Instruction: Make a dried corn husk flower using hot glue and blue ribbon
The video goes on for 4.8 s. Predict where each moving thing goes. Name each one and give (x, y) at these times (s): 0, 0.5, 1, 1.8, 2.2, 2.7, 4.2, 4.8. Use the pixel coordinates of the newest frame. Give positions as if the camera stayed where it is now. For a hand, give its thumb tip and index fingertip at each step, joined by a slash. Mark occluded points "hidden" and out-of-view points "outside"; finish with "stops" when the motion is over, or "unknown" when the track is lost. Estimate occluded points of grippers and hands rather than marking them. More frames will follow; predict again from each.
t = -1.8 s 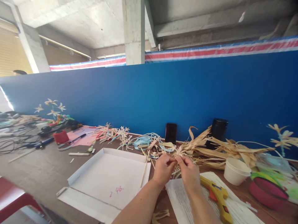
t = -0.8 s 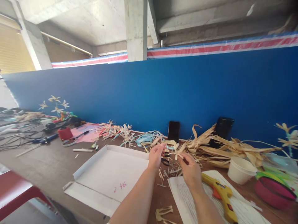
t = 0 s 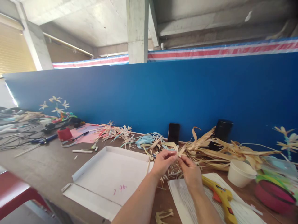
small corn husk flower: (179, 154) (177, 153) (178, 154) (179, 158) (178, 158) (179, 158) (180, 163) (179, 162)
left hand: (176, 156)/(176, 154) (177, 157)/(175, 154) (178, 158)/(177, 157) (178, 158)/(176, 160) (175, 157)/(177, 157) (174, 157)/(176, 156) (177, 162)/(180, 163) (178, 164)/(181, 165)
right hand: (178, 158)/(177, 156) (177, 158)/(176, 155) (177, 159)/(178, 156) (177, 159)/(181, 156) (175, 159)/(177, 155) (175, 160)/(175, 157) (182, 158)/(182, 161) (182, 158)/(182, 162)

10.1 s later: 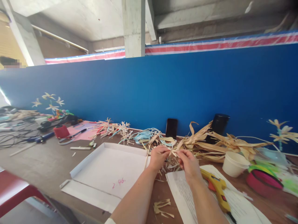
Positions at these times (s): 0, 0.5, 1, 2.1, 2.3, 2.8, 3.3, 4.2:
small corn husk flower: (173, 151) (163, 144) (155, 139) (161, 141) stops
black-handled scissors: hidden (163, 155) (161, 150) (168, 152) (171, 153) (173, 155) (175, 156) (174, 157)
left hand: (170, 151)/(172, 152) (163, 145)/(163, 145) (155, 142)/(156, 141) (158, 143)/(161, 142) (159, 143)/(162, 143) (158, 143)/(162, 143) stops
right hand: (178, 150)/(180, 151) (195, 137)/(198, 137) (165, 153)/(161, 152) (168, 149)/(167, 148) (173, 150)/(169, 147) (172, 154)/(169, 152) stops

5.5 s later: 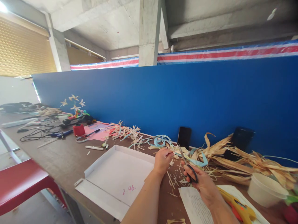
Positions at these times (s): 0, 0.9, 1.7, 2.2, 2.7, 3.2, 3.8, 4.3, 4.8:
black-handled scissors: (188, 169) (190, 168) (186, 171) (185, 171) (187, 169) (184, 171) (175, 172) (174, 172) (169, 183)
right hand: (185, 167)/(182, 163) (185, 166)/(183, 163) (182, 171)/(186, 168) (184, 173)/(188, 172) (183, 168)/(185, 164) (183, 172)/(187, 171) (177, 173)/(179, 174) (177, 173)/(178, 175) (173, 173)/(172, 176)

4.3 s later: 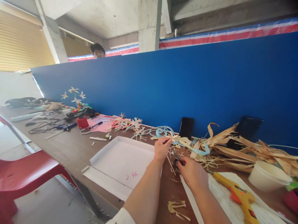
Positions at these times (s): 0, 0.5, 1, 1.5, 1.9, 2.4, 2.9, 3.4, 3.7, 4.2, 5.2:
small corn husk flower: (174, 139) (177, 142) (181, 146) (182, 148) (183, 148) (183, 148) (182, 147) (186, 146) (186, 149) (187, 150) (189, 150)
black-handled scissors: (176, 161) (171, 170) (174, 171) stops
left hand: (172, 140)/(173, 140) (176, 143)/(177, 142) (178, 146)/(181, 144) (180, 148)/(183, 147) (180, 148)/(184, 147) (181, 148)/(184, 147) (180, 147)/(183, 146) (182, 148)/(181, 148) (186, 150)/(184, 150) (187, 151)/(186, 148) (190, 152)/(189, 152)
right hand: (179, 161)/(179, 163) (174, 161)/(174, 164) (184, 150)/(180, 151) (185, 152)/(184, 151) (186, 152)/(185, 151) (186, 152)/(185, 150) (187, 151)/(186, 149) (188, 153)/(188, 148) (184, 153)/(184, 151) (186, 152)/(185, 152) (187, 153)/(186, 150)

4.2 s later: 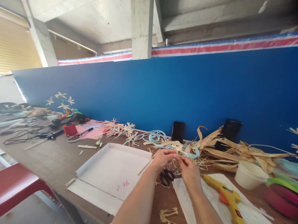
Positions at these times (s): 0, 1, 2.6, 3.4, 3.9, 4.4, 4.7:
small corn husk flower: (178, 154) (180, 154) (181, 151) (180, 149) (187, 141) (190, 141) (191, 140)
left hand: (177, 155)/(176, 153) (180, 156)/(179, 157) (169, 147)/(169, 144) (160, 153)/(159, 154) (163, 175)/(164, 179) (169, 168)/(170, 170) (173, 154)/(174, 152)
right hand: (177, 156)/(176, 156) (178, 157)/(177, 155) (179, 155)/(181, 154) (177, 156)/(179, 154) (181, 149)/(183, 147) unknown

